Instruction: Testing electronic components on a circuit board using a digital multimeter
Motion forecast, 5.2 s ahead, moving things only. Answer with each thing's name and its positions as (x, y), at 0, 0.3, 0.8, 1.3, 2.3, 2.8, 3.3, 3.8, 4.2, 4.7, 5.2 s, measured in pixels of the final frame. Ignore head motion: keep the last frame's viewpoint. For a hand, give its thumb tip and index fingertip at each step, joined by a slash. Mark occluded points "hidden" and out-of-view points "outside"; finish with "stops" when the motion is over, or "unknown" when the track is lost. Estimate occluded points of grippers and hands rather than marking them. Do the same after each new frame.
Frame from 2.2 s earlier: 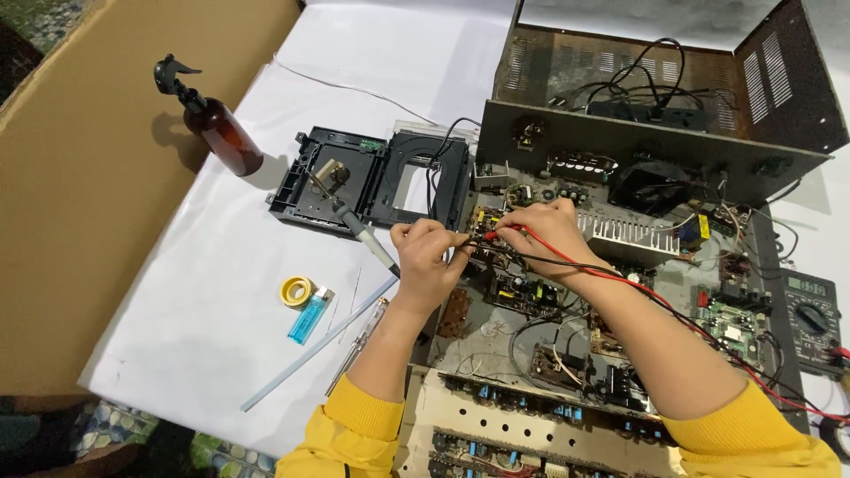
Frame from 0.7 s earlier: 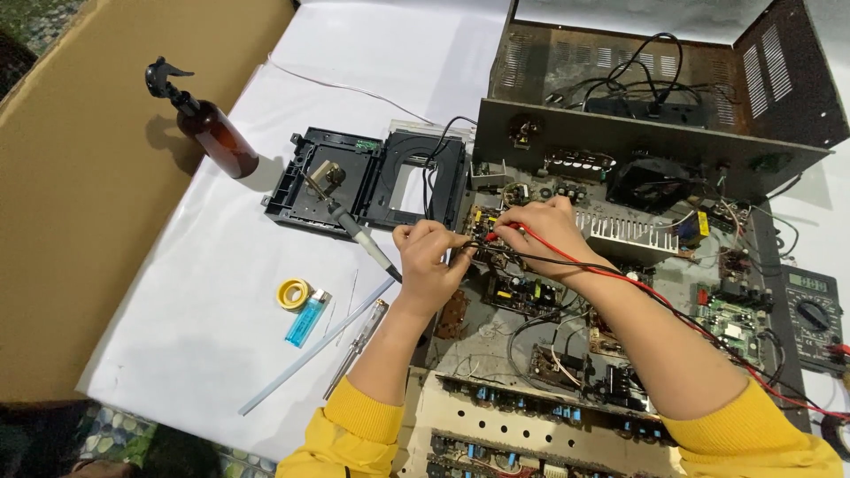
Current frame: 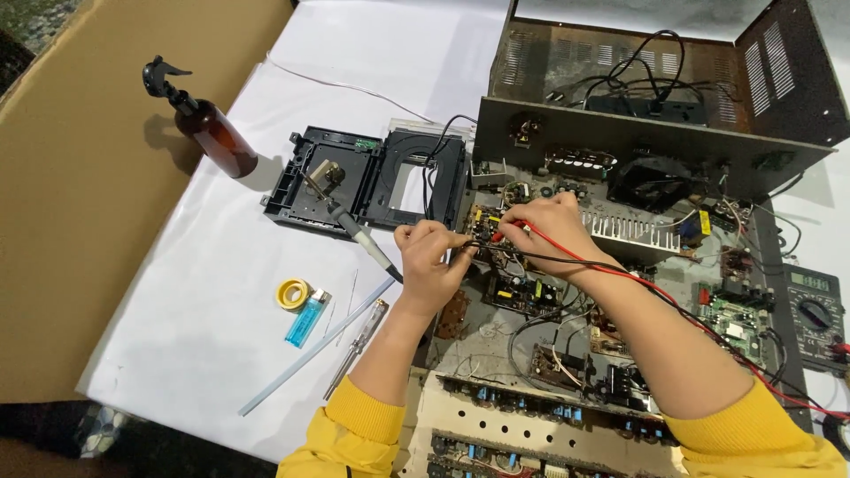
red multimeter probe: (502, 232) (502, 234) (501, 235) (503, 235) (509, 244) (485, 260) stops
black multimeter probe: (469, 244) (470, 244) (471, 245) (470, 246) (468, 253) (455, 283) stops
left hand: (469, 244)/(467, 241) (468, 242)/(467, 240) (468, 243)/(467, 241) (466, 242)/(465, 243) (471, 253)/(464, 256) (454, 277)/(453, 276) stops
right hand: (502, 227)/(502, 231) (502, 227)/(502, 232) (503, 228)/(503, 232) (504, 225)/(504, 232) (498, 236)/(502, 248) (486, 255)/(485, 259) stops

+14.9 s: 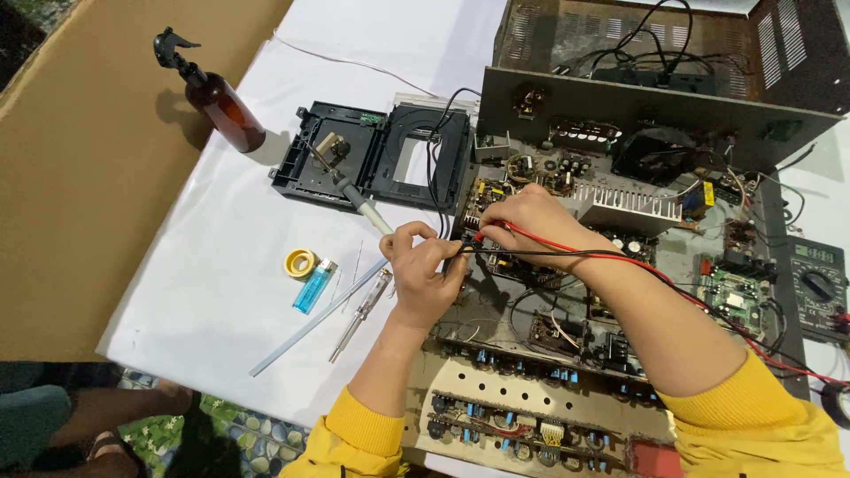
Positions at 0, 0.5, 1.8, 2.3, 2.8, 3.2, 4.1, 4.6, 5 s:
red multimeter probe: (482, 235) (482, 236) (508, 238) (505, 237) (513, 232) stops
black multimeter probe: (461, 250) (461, 250) (469, 253) (475, 254) (486, 245) (484, 235) (490, 233) (491, 240) (489, 241)
left hand: (462, 248)/(459, 253) (461, 247)/(460, 252) (472, 249)/(467, 250) (480, 251)/(474, 251) (488, 242)/(482, 241) (491, 237)/(483, 234) (495, 237)/(488, 235) stops
right hand: (483, 231)/(485, 234) (481, 230)/(485, 234) (505, 225)/(512, 239) (507, 222)/(515, 236) (513, 223)/(520, 236) (517, 225)/(522, 234) stops

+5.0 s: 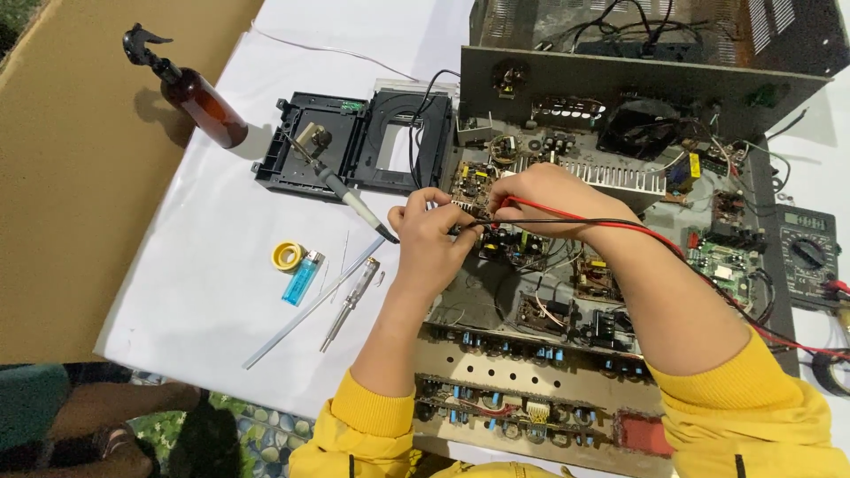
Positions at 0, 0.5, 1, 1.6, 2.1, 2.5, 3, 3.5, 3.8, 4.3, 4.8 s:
red multimeter probe: (499, 212) (500, 213) (508, 201) (512, 211) (509, 212) (506, 213) (508, 210) (505, 213) (505, 213) (508, 210) (516, 222)
right hand: (499, 212)/(501, 219) (498, 210)/(501, 219) (512, 192)/(514, 198) (514, 211)/(505, 209) (513, 210)/(504, 212) (511, 211)/(504, 212) (508, 204)/(508, 206) (508, 209)/(506, 212) (506, 210)/(504, 212) (510, 204)/(509, 208) (519, 212)/(517, 218)

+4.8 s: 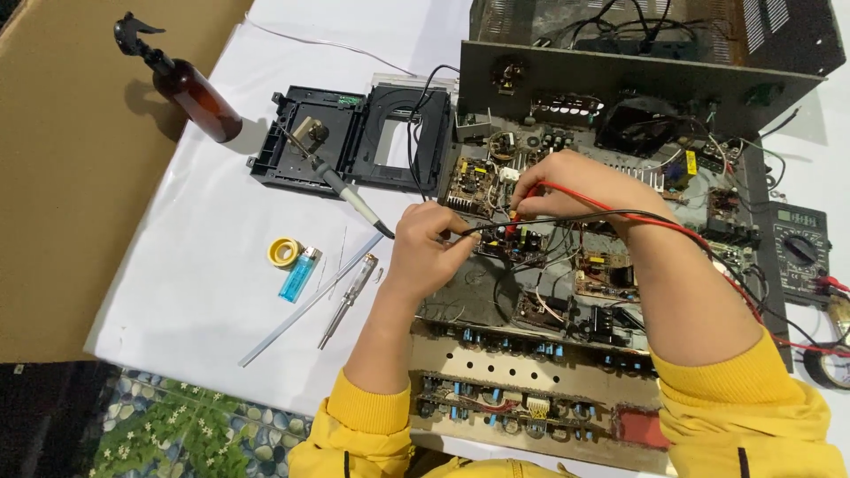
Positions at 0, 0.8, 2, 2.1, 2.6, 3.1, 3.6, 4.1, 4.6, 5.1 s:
black multimeter probe: (469, 231) (475, 235) (479, 240) (479, 240) (476, 238) (481, 244) (480, 245) (489, 260) stops
left hand: (472, 236)/(470, 233) (479, 240)/(475, 234) (480, 243)/(478, 240) (479, 244)/(478, 240) (477, 242)/(476, 240) (481, 250)/(479, 243) (483, 250)/(480, 248) (488, 262)/(482, 267) stops
right hand: (518, 208)/(516, 213) (518, 215)/(510, 218) (534, 209)/(527, 210) (538, 205)/(531, 206) (526, 217)/(522, 219) stops

